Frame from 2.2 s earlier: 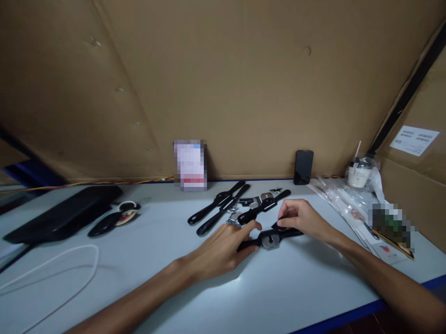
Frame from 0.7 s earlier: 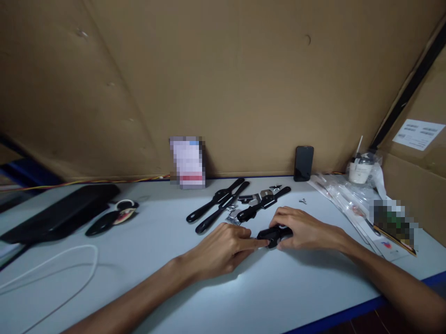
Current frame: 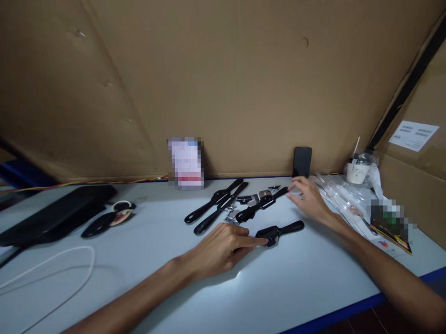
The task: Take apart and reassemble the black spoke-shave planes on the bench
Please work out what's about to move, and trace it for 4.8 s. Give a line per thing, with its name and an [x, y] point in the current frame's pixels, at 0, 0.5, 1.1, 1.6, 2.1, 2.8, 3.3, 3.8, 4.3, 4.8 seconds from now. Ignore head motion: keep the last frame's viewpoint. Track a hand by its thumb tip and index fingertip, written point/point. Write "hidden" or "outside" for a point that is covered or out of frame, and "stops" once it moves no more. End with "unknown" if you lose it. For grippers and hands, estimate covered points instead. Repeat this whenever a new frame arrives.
small silver thumb screw: [301, 201] [301, 201] [297, 200] [273, 228] [268, 236] hidden hidden hidden hidden hidden
left hand: [252, 243]/[269, 242] [254, 243]/[269, 242] [254, 244]/[269, 240] [255, 244]/[266, 241] [253, 244]/[266, 240] [265, 243]/[257, 228] [261, 242]/[258, 231] [260, 243]/[257, 231] [260, 244]/[256, 235] [260, 242]/[258, 230]
right hand: [287, 198]/[287, 195] [301, 190]/[299, 188] [298, 202]/[295, 201] [277, 232]/[270, 233] [274, 235]/[265, 242] [268, 232]/[263, 238] [273, 232]/[268, 242] [272, 230]/[265, 238] [273, 232]/[265, 239] [267, 231]/[263, 238]

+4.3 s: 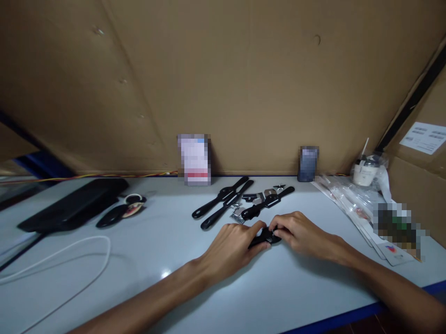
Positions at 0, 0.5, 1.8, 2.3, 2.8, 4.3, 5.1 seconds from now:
left hand: [264, 242]/[261, 233] [265, 240]/[262, 229] [267, 242]/[262, 228] [265, 242]/[261, 230] [265, 242]/[261, 230] [260, 242]/[269, 229] [261, 242]/[268, 231]
right hand: [278, 231]/[270, 238] [272, 229]/[268, 236] [275, 233]/[273, 243] [273, 229]/[268, 236] [274, 232]/[269, 239] [277, 234]/[273, 244] [280, 236]/[277, 246]

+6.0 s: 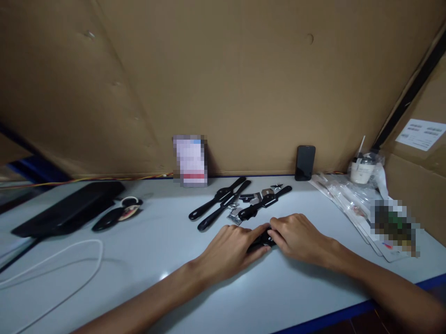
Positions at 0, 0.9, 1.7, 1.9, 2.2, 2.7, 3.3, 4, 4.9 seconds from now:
left hand: [264, 245]/[261, 235] [266, 243]/[265, 228] [266, 247]/[263, 235] [268, 247]/[263, 235] [268, 247]/[264, 233] [267, 247]/[265, 235] [267, 247]/[268, 230] stops
right hand: [272, 231]/[274, 236] [270, 228]/[275, 235] [276, 238]/[270, 241] [276, 237]/[274, 240] [277, 234]/[279, 242] [268, 235]/[276, 251] [269, 236]/[271, 249] [272, 233]/[278, 248] [271, 235]/[277, 251]

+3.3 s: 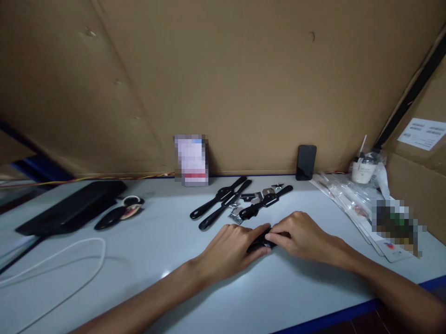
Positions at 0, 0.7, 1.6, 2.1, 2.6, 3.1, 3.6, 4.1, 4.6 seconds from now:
right hand: [270, 236]/[272, 249] [273, 232]/[279, 247] [272, 235]/[278, 251] [272, 232]/[279, 248] [284, 236]/[295, 251] [285, 228]/[293, 244] [277, 227]/[283, 244] [276, 228]/[281, 245] [276, 232]/[287, 248]

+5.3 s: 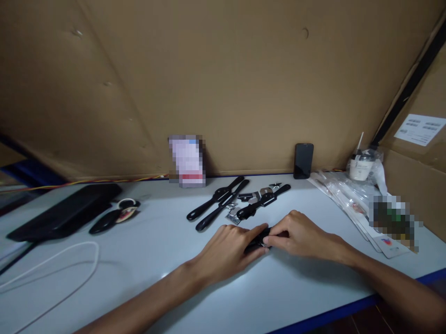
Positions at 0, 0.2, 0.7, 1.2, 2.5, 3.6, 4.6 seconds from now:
black spokeshave plane: [264, 238] [264, 238] [263, 238] [263, 239] [278, 232] [297, 227] [303, 201]
black spokeshave body: [265, 200] [265, 200] [265, 200] [265, 200] [265, 200] [265, 218] [287, 245]
left hand: [266, 247]/[267, 228] [265, 247]/[266, 228] [266, 247]/[263, 234] [268, 248]/[264, 230] [255, 223]/[257, 219] [261, 238]/[268, 229] [262, 254]/[256, 253]
right hand: [268, 241]/[278, 256] [268, 234]/[274, 249] [268, 240]/[272, 238] [269, 240]/[269, 237] [303, 227]/[295, 227] [289, 214]/[294, 209] [305, 248]/[299, 244]

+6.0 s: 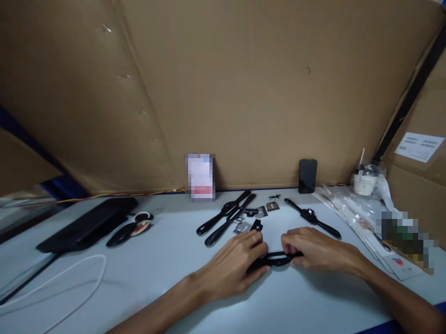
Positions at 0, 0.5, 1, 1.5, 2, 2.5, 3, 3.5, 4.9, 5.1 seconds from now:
black cap iron: [275, 197] [275, 197] [274, 195] [277, 212] [274, 224] [274, 221] [274, 221] hidden hidden hidden
slotted steel blade: [242, 226] [242, 226] [242, 226] [242, 226] [242, 226] [242, 226] [242, 226] [242, 226] hidden [274, 228]
right hand: [299, 261]/[289, 258] [294, 216]/[293, 218] [279, 200]/[272, 197] [279, 212]/[275, 210] [276, 221]/[270, 221] [276, 216]/[271, 209] [276, 216]/[271, 210] [262, 218]/[258, 220] unknown

